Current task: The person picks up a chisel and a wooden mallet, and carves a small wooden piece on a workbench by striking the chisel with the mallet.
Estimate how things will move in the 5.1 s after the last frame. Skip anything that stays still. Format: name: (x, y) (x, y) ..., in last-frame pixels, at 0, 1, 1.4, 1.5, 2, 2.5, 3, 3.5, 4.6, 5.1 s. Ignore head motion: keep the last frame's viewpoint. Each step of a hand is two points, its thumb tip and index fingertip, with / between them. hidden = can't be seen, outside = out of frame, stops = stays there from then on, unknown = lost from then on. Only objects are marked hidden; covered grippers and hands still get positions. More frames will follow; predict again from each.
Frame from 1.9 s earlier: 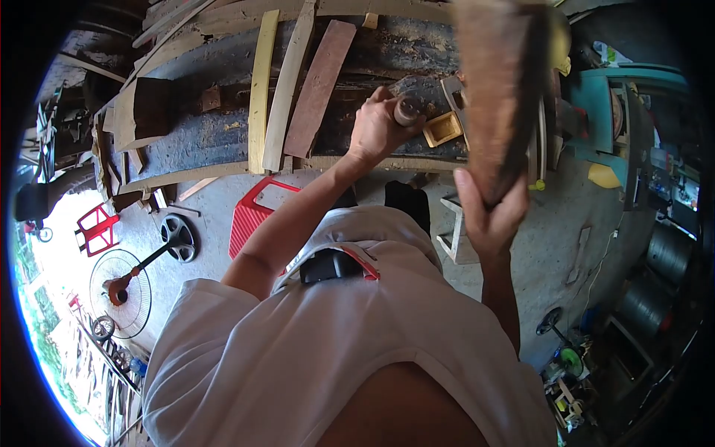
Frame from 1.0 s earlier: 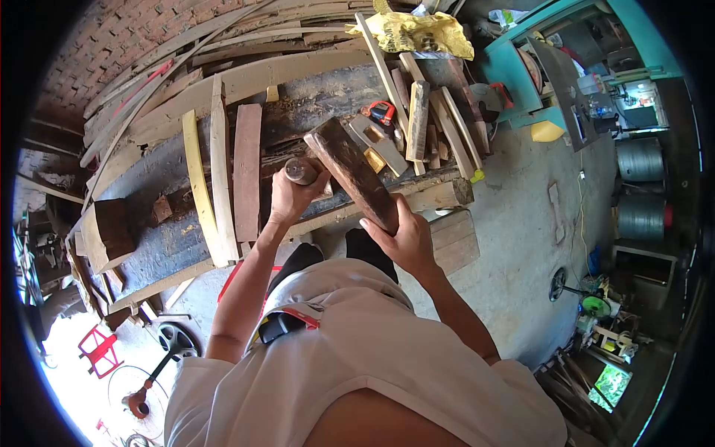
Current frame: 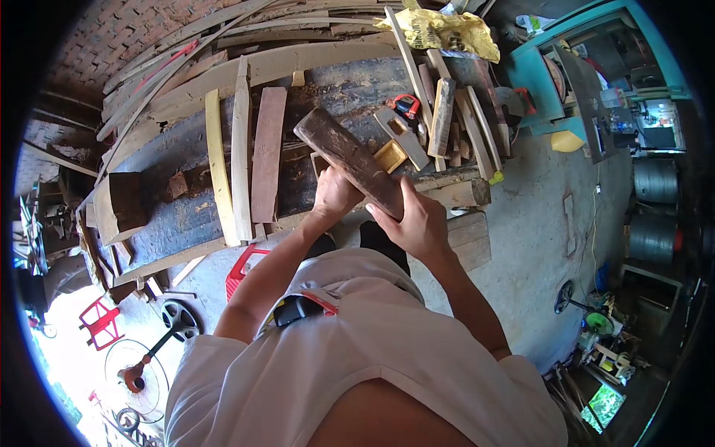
wooden-handled chisel: (340, 161) (337, 153) (338, 151) (340, 151) (361, 181) (323, 150) (336, 156) (349, 163) (342, 180) (349, 145)
dark wooden block mallet: (355, 167) (410, 138) (386, 139) (383, 138) (380, 160) (394, 165) (352, 163) (374, 148) (367, 135) (369, 138)
left hand: (367, 180)/(363, 169) (352, 162)/(343, 159) (355, 161)/(345, 156) (356, 161)/(345, 155) (366, 182)/(364, 167) (344, 157)/(336, 153) (366, 177)/(359, 167) (362, 170)/(357, 158) (359, 181)/(353, 170) (364, 152)/(356, 150)
right hand: (373, 207)/(396, 189) (393, 202)/(415, 177) (383, 197)/(407, 165) (382, 194)/(406, 163) (383, 200)/(401, 182) (393, 201)/(409, 186) (371, 202)/(394, 174) (374, 188)/(394, 167) (379, 165)/(384, 141) (651, 267)/(645, 287)

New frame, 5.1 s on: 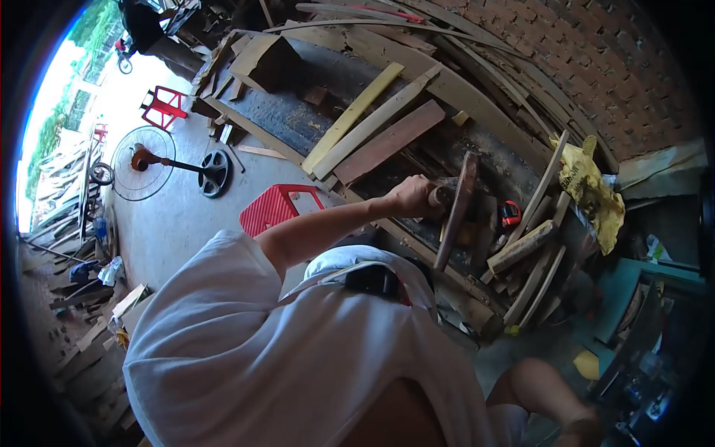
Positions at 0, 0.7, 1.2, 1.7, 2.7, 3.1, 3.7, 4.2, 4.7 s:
wooden-handled chisel: (438, 197) (423, 209) (397, 185) (391, 178) (429, 198) (422, 212) (397, 181) (411, 173) (415, 171)
dark wooden block mallet: (457, 210) (457, 210) (457, 210) (460, 204) (473, 182) (428, 196) (440, 265) (430, 263) (447, 260)
left hand: (442, 211)/(439, 204) (434, 219)/(434, 209) (415, 198)/(417, 191) (409, 192)/(412, 185) (436, 210)/(436, 199) (430, 221)/(433, 208) (416, 191)/(412, 186) (428, 184)/(427, 179) (430, 184)/(428, 178)
right hand: outside outside (462, 211)/(473, 205) (451, 211)/(471, 204) (438, 225)/(472, 215) (421, 234)/(455, 221) (429, 287)/(453, 286) (424, 284)/(443, 287) (437, 280)/(454, 284)

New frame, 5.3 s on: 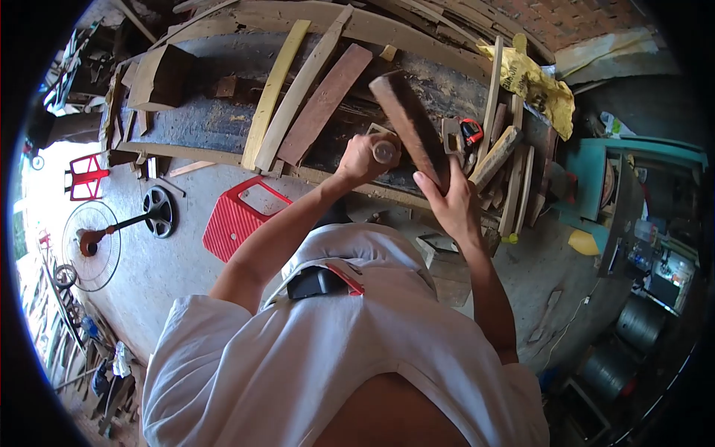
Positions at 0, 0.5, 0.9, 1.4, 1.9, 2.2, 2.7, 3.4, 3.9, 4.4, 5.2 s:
wooden-handled chisel: (383, 151) (374, 134) (372, 125) (369, 113) (404, 131) (412, 134) (418, 153) (395, 140) (353, 117) (390, 136) (369, 120)
dark wooden block mallet: (416, 136) (440, 162) (406, 138) (455, 168) (424, 116) (436, 110) (453, 143) (442, 117) (442, 164) (449, 136) (437, 172)
left hand: (397, 156)/(395, 146) (390, 148)/(390, 140) (413, 159)/(416, 138) (389, 133)/(389, 124) (414, 148)/(408, 131) (418, 153)/(412, 137) (414, 164)/(413, 150) (404, 154)/(406, 142) (377, 136)/(376, 129) (400, 155)/(397, 143) (378, 146)/(383, 136)
right hand: (416, 175)/(437, 158) (435, 191)/(449, 186) (419, 180)/(444, 160) (445, 197)/(459, 188) (430, 168)/(455, 150) (427, 162)/(453, 146) (443, 182)/(463, 168) (436, 178)/(462, 158) (433, 202)/(456, 186) (434, 196)/(459, 175) (428, 212)/(451, 198)

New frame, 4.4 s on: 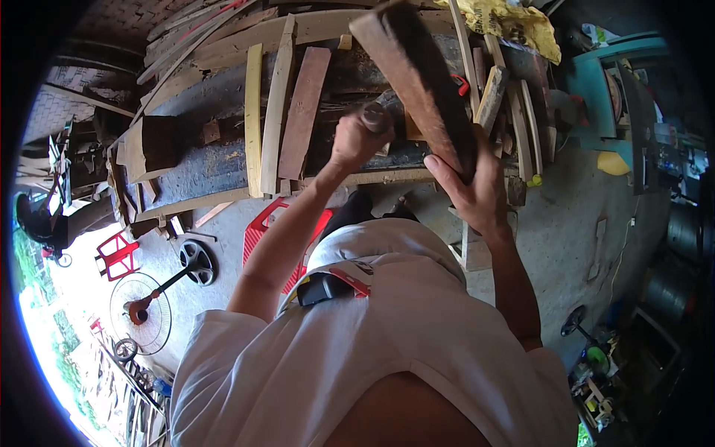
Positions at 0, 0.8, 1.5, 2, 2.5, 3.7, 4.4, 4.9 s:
wooden-handled chisel: (375, 117) (348, 110) (330, 121) (340, 120) (339, 118) (324, 132) stops
dark wooden block mallet: (421, 95) (432, 136) (424, 121) (432, 132) (430, 135) (389, 118) (361, 116) (418, 118)
left hand: (392, 131)/(386, 122) (366, 131)/(367, 119) (357, 133)/(354, 122) (366, 127)/(356, 118) (363, 127)/(356, 112) (354, 134)/(350, 129) (377, 131)/(372, 115) (351, 131)/(348, 126)
right hand: (427, 160)/(448, 130) (436, 178)/(457, 157) (426, 165)/(445, 147) (430, 171)/(453, 151) (430, 175)/(452, 158) (403, 165)/(425, 142) (388, 156)/(412, 123) (416, 161)/(436, 148)

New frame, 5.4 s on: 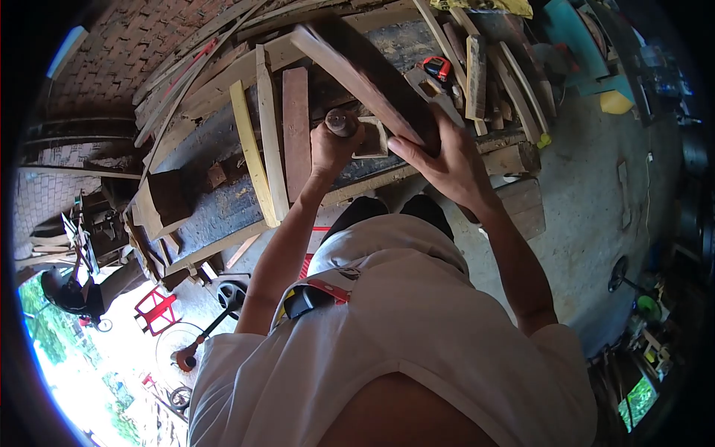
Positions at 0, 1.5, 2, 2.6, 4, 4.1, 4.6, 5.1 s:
wooden-handled chisel: (341, 124) (337, 133) (350, 118) (331, 117) (346, 111) (349, 116) (341, 115) (402, 135)
dark wooden block mallet: (372, 87) (371, 107) (390, 98) (392, 98) (434, 130) (435, 131) (430, 129) (401, 119)
left hand: (361, 126)/(355, 121) (362, 123)/(356, 123) (367, 109)/(360, 108) (354, 130)/(354, 114) (376, 117)/(367, 111) (373, 126)/(367, 112) (373, 118)/(363, 115) (412, 141)/(402, 121)
right hand: (391, 142)/(413, 116) (389, 122)/(395, 103) (403, 122)/(413, 102) (409, 132)/(417, 115) (436, 158)/(451, 141) (436, 159)/(452, 143) (435, 157)/(449, 144) (422, 159)/(437, 129)

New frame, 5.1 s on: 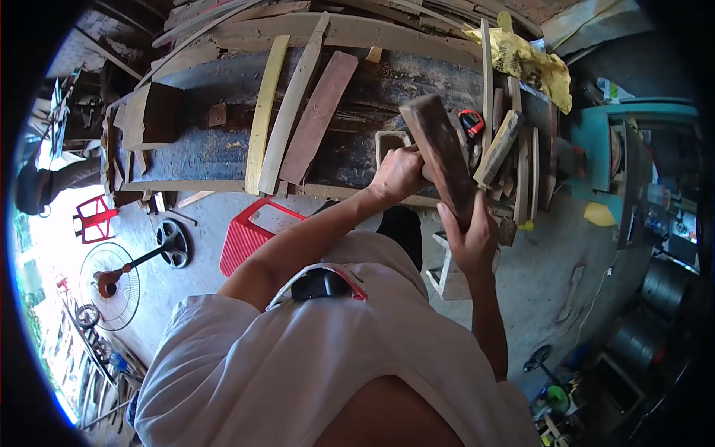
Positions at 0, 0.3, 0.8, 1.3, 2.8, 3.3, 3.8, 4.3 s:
wooden-handled chisel: (426, 171) (427, 169) (405, 123) (425, 158) (378, 116) (402, 130) (391, 112) (382, 114)
dark wooden block mallet: (444, 163) (449, 165) (468, 180) (451, 163) (496, 184) (466, 171) (459, 166) (451, 151)
left hand: (432, 181)/(432, 159) (432, 176)/(436, 156) (420, 140)/(411, 133) (431, 168)/(433, 151) (403, 131)/(396, 128) (411, 145)/(409, 137) (403, 139)/(401, 121) (398, 136)/(395, 118)
right hand: (445, 207)/(467, 187) (445, 206)/(465, 196) (457, 213)/(468, 208) (445, 200)/(465, 191) (477, 204)/(482, 202) (454, 199)/(465, 194) (446, 196)/(457, 192) (440, 185)/(454, 180)

